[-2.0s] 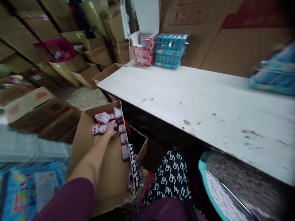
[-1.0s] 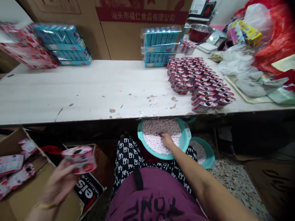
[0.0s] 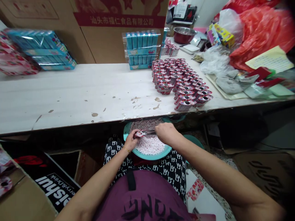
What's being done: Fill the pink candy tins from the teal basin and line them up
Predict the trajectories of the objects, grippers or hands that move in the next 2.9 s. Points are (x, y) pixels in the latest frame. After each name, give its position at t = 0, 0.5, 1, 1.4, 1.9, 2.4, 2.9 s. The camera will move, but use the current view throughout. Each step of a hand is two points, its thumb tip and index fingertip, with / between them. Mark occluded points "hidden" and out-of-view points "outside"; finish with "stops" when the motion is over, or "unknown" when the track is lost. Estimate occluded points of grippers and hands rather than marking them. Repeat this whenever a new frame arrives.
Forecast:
pink candy pack: (139, 134) (129, 130) (135, 133) (139, 134) (129, 131) (136, 135) (129, 133)
narrow metal scoop: (150, 134) (147, 135) (152, 131) (150, 133) (150, 140) (150, 134) (154, 140)
left hand: (140, 138)/(140, 131) (130, 135)/(125, 128) (136, 136)/(135, 129) (138, 138)/(138, 131) (130, 134)/(127, 129) (135, 138)/(136, 131) (130, 136)/(128, 130)

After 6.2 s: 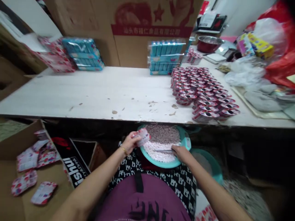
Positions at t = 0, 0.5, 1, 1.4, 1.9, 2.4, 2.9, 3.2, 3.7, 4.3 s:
pink candy pack: (142, 136) (142, 139) (140, 135) (149, 134) (153, 136) (143, 133) (151, 137) (151, 137) (152, 134) (153, 134)
narrow metal scoop: (162, 150) (163, 146) (164, 140) (165, 135) (165, 137) (161, 144) (164, 138) (164, 138) (171, 134) (169, 134)
left hand: (142, 139)/(139, 134) (142, 140)/(140, 136) (141, 138)/(138, 132) (150, 138)/(151, 131) (152, 139)/(154, 133) (146, 136)/(144, 130) (152, 140)/(154, 134) (151, 140)/(153, 134) (154, 139)/(153, 132) (156, 139)/(153, 132)

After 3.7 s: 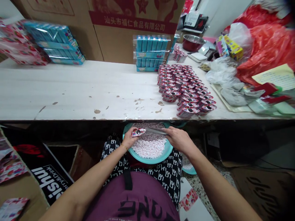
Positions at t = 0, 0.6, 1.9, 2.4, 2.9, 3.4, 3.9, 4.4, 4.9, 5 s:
pink candy pack: (138, 132) (139, 132) hidden (171, 101) stops
pink candy pack: (13, 209) (13, 209) (13, 209) outside (136, 135) (142, 136) (122, 133) (136, 134) stops
narrow metal scoop: (156, 131) (154, 131) (150, 144) (141, 139) (153, 135) (152, 136) (146, 139) (149, 133) (149, 135) (155, 136)
left hand: (140, 137)/(139, 130) (141, 137)/(139, 130) (9, 193)/outside outside (136, 141)/(138, 132) (143, 140)/(145, 133) (126, 136)/(123, 130) (137, 137)/(138, 130) stops
right hand: (166, 135)/(161, 131) (166, 136)/(159, 131) (151, 146)/(150, 144) (144, 146)/(145, 142) (162, 144)/(159, 139) (160, 139)/(159, 139) (147, 144)/(145, 140) (158, 138)/(155, 134) (158, 138)/(155, 136) (163, 140)/(159, 136)

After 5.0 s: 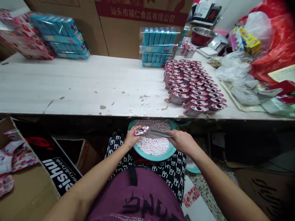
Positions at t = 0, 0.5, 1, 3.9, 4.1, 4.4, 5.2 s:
pink candy pack: (141, 131) (141, 132) (133, 129) hidden (179, 103) stops
pink candy pack: hidden hidden hidden (92, 144) (125, 134) (140, 130) (134, 128)
narrow metal scoop: (160, 134) (158, 131) (156, 142) hidden (151, 135) (158, 131) (155, 140)
left hand: (142, 135)/(142, 127) (144, 136)/(144, 128) (135, 134)/(134, 126) (89, 148)/(91, 136) (128, 140)/(127, 129) (140, 136)/(140, 128) (135, 133)/(133, 126)
right hand: (169, 138)/(165, 134) (168, 136)/(163, 131) (163, 145)/(159, 142) (139, 131)/(139, 127) (161, 139)/(157, 140) (169, 136)/(163, 137) (161, 140)/(157, 139)

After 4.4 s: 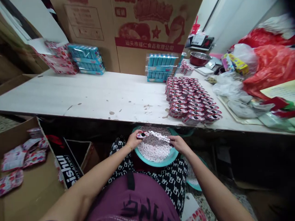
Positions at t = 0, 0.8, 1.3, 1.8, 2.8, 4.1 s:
pink candy pack: (142, 135) (137, 133) (138, 135) (145, 138) (143, 137) (175, 115)
narrow metal scoop: (159, 136) (156, 148) (153, 137) (155, 139) (157, 138) (160, 147)
left hand: (142, 140)/(143, 133) (138, 137)/(137, 131) (139, 138)/(139, 132) (144, 141)/(146, 135) (143, 141)/(143, 134) (175, 119)/(172, 109)
right hand: (169, 142)/(164, 143) (162, 147)/(159, 146) (164, 141)/(160, 141) (164, 138)/(162, 140) (170, 138)/(164, 139) (180, 117)/(178, 107)

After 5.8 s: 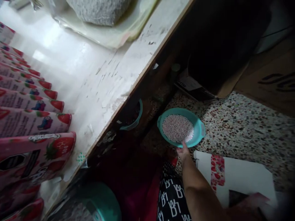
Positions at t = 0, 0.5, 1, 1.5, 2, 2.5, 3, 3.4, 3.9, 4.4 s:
teal plastic basin: (185, 138) (191, 145) hidden hidden hidden hidden hidden hidden hidden hidden

